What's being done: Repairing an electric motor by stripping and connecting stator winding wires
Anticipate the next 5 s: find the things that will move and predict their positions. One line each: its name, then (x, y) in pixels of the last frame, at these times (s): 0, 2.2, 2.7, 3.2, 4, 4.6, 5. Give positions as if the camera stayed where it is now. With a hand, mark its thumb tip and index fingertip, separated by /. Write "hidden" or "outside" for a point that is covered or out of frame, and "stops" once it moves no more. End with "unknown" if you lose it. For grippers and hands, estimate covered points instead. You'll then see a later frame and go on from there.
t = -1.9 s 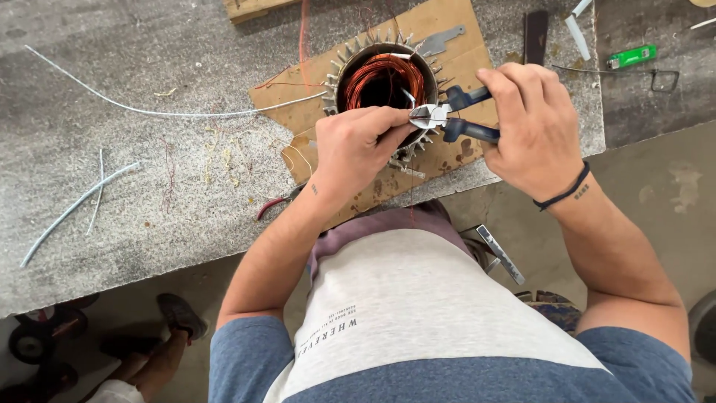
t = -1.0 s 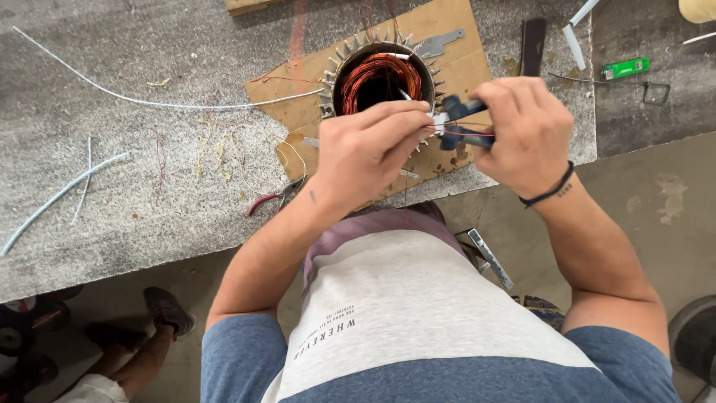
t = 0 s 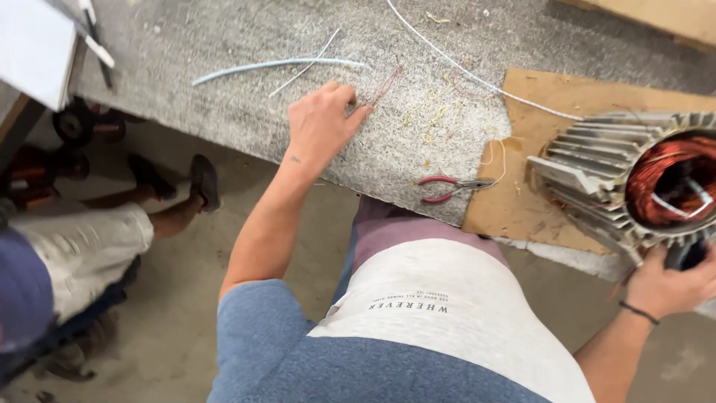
right hand: (659, 247)/(708, 243) (673, 235)/(711, 242) (667, 238)/(706, 241) (662, 250)/(702, 243) (486, 205)/(485, 203) (610, 275)/(606, 272) (661, 252)/(685, 245)

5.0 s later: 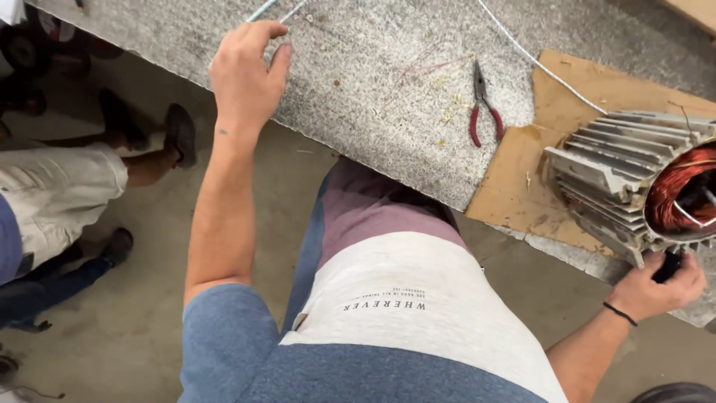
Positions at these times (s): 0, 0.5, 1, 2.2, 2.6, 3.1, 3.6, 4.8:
blue-handled side cutters: (669, 264) (587, 289) (318, 99) (312, 92) stops
long thin white sleeving: (537, 63) (537, 63) (470, 24) (412, 50) (408, 50) (409, 57) (398, 77) (469, 37)
short thin white sleeving: (294, 10) (339, 1) outside outside outside (359, 8) (355, 9) outside
thick pale blue sleeving: (261, 11) outside outside outside stops
left hand: (286, 43)/(285, 31) outside outside outside/(352, 3) outside/(355, 4) outside/(350, 8) outside/(357, 9) outside
right hand: (659, 257)/(683, 253) (606, 303)/(623, 288) (312, 88)/(340, 58) outside outside outside outside (301, 42)/(314, 20)

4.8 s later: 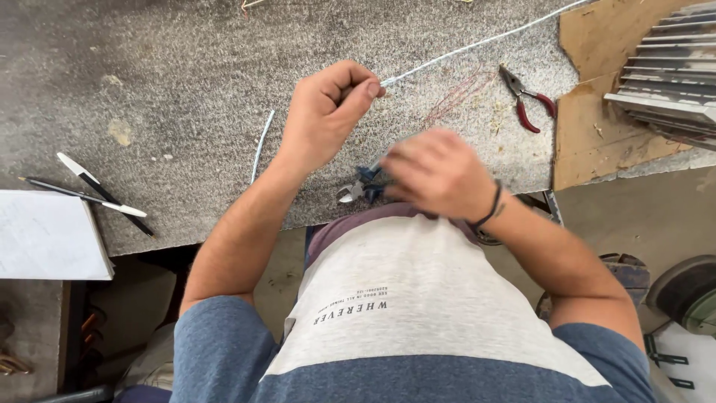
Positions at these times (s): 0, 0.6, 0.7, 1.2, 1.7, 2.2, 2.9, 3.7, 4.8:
blue-handled side cutters: (373, 185) (440, 119) (420, 140) (409, 142) (394, 146) (393, 165) (371, 162) (372, 169) (371, 182)
long thin white sleeving: (475, 45) (484, 43) (459, 51) (461, 52) (431, 46) stops
short thin white sleeving: (388, 82) hidden hidden hidden hidden (303, 61) stops
thick pale blue sleeving: (257, 157) (257, 157) (257, 157) (257, 157) (257, 157) (257, 157) (226, 203) (233, 185) (236, 189)
left hand: (374, 86)/(380, 96) (380, 110)/(389, 104) (378, 112)/(390, 105) (381, 118)/(390, 110) (349, 103)/(356, 104) (275, 106)/(256, 108) (297, 174)/(310, 166) (298, 171)/(312, 165) (304, 185)/(304, 190)
right hand: (386, 185)/(385, 160) (412, 187)/(407, 138) (405, 189)/(389, 148) (405, 187)/(380, 155) (393, 193)/(368, 175) (386, 198)/(373, 177) (359, 196)/(336, 148) (350, 194)/(328, 154) (358, 203)/(330, 165)

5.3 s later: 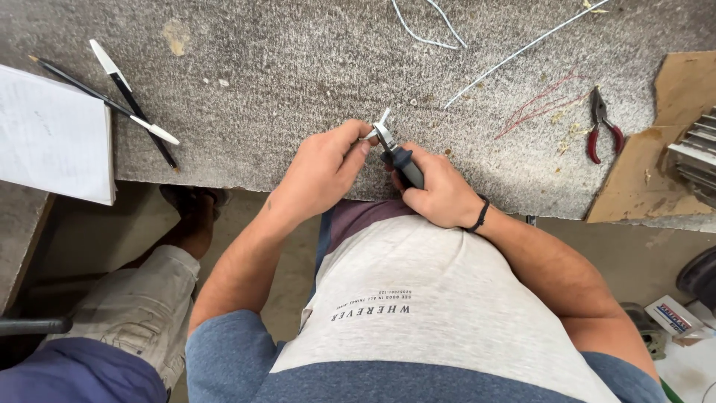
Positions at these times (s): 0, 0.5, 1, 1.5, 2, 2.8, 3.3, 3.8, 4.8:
blue-handled side cutters: (399, 160) (401, 164) (403, 171) (400, 177) (401, 181) (377, 171) (398, 171) (419, 141) (429, 152)
thick pale blue sleeving: (370, 135) (362, 137) (369, 153) (368, 161) (368, 163) (305, 227) (291, 125) (296, 64) (251, 91)
small pale blue sleeve piece: (385, 115) (385, 115) (385, 115) (385, 115) (385, 115) (385, 115) (385, 115) (385, 115) (536, 189)
small pale blue sleeve piece: hidden hidden hidden hidden hidden (352, 137) (339, 123) (339, 123) (473, 157)
left hand: (364, 148)/(372, 139) (359, 150)/(359, 140) (370, 165)/(378, 127) (370, 175)/(381, 142) (376, 178)/(381, 145) (354, 164)/(353, 140) (301, 125)/(298, 108) (335, 107)/(311, 117) (453, 159)/(471, 145)
right hand: (409, 194)/(393, 176) (415, 205)/(381, 147) (418, 195)/(392, 127) (414, 197)/(385, 139) (413, 199)/(387, 152) (397, 196)/(379, 187) (421, 196)/(406, 171) (406, 159)/(432, 122) (498, 188)/(529, 159)

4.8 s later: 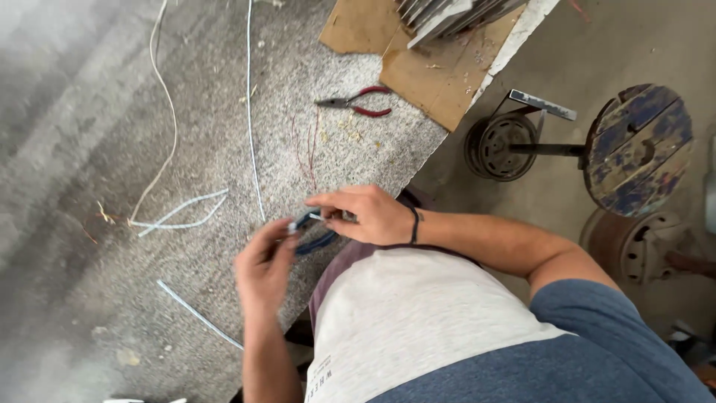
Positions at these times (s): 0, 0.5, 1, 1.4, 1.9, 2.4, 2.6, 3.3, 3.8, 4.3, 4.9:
long thin white sleeving: (249, 106) (249, 106) (249, 106) (249, 106) (249, 106) (174, 68) (159, 108) stops
small pale blue sleeve piece: (317, 216) (362, 172) (391, 147) hidden hidden hidden hidden (259, 127) stops
small pale blue sleeve piece: (294, 226) (359, 174) (397, 157) (324, 174) (232, 194) hidden hidden hidden (267, 143) stops
copper wire offcuts: (307, 151) (307, 151) (307, 151) (307, 151) (307, 151) (307, 151) (307, 151) (307, 151) (289, 143) (293, 141) (294, 152)
yellowish string scraps: (349, 132) (349, 132) (349, 132) (349, 132) (349, 132) (349, 132) (349, 132) (349, 132) (325, 110) (284, 47) (275, 43)
left hand: (290, 238)/(286, 222) (364, 184)/(360, 174) (395, 161)/(389, 153) (293, 232)/(280, 224) (238, 198)/(238, 196) (206, 116)/(207, 110) (220, 125)/(214, 116) (281, 136)/(269, 126) (289, 165)/(289, 153) (290, 148)/(285, 139) (273, 95)/(274, 105)
right hand: (326, 222)/(305, 200) (373, 177)/(355, 150) (408, 161)/(384, 147) (371, 141)/(358, 135) (297, 170)/(287, 167) (287, 78)/(281, 71) (338, 113)/(330, 90) (360, 112)/(351, 84) (323, 110)/(324, 110) (321, 95)/(314, 85) (282, 28)/(277, 26)

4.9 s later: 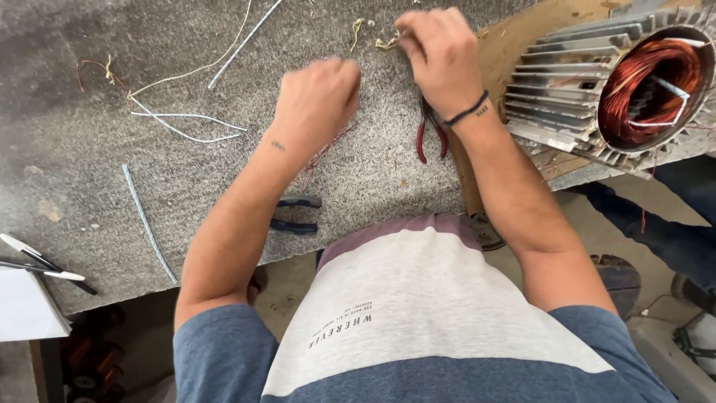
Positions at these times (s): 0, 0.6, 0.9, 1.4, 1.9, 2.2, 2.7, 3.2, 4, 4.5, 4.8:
long thin white sleeving: (246, 41) (247, 52) (285, 16) (285, 16) (285, 16) (285, 16) (285, 16) (285, 16) hidden hidden hidden
yellowish string scraps: (387, 43) (375, 42) (370, 34) (381, 33) (391, 45) (403, 103) (404, 188) hidden hidden (358, 352) hidden
left hand: (349, 81)/(344, 90) (315, 20)/(329, 5) (327, 33)/(359, 4) (369, 33)/(376, 25) (393, 48)/(393, 31) (394, 99)/(391, 91) (402, 191)/(405, 186) (411, 260)/(434, 240) (403, 329)/(406, 328) (353, 349)/(358, 337) (342, 397)/(346, 378)
right hand: (403, 35)/(400, 31) (406, 33)/outside (401, 36)/outside (387, 43)/(388, 34) (400, 49)/(393, 38) (416, 106)/(413, 95) (421, 203)/(437, 175) (413, 268)/(431, 221) unknown

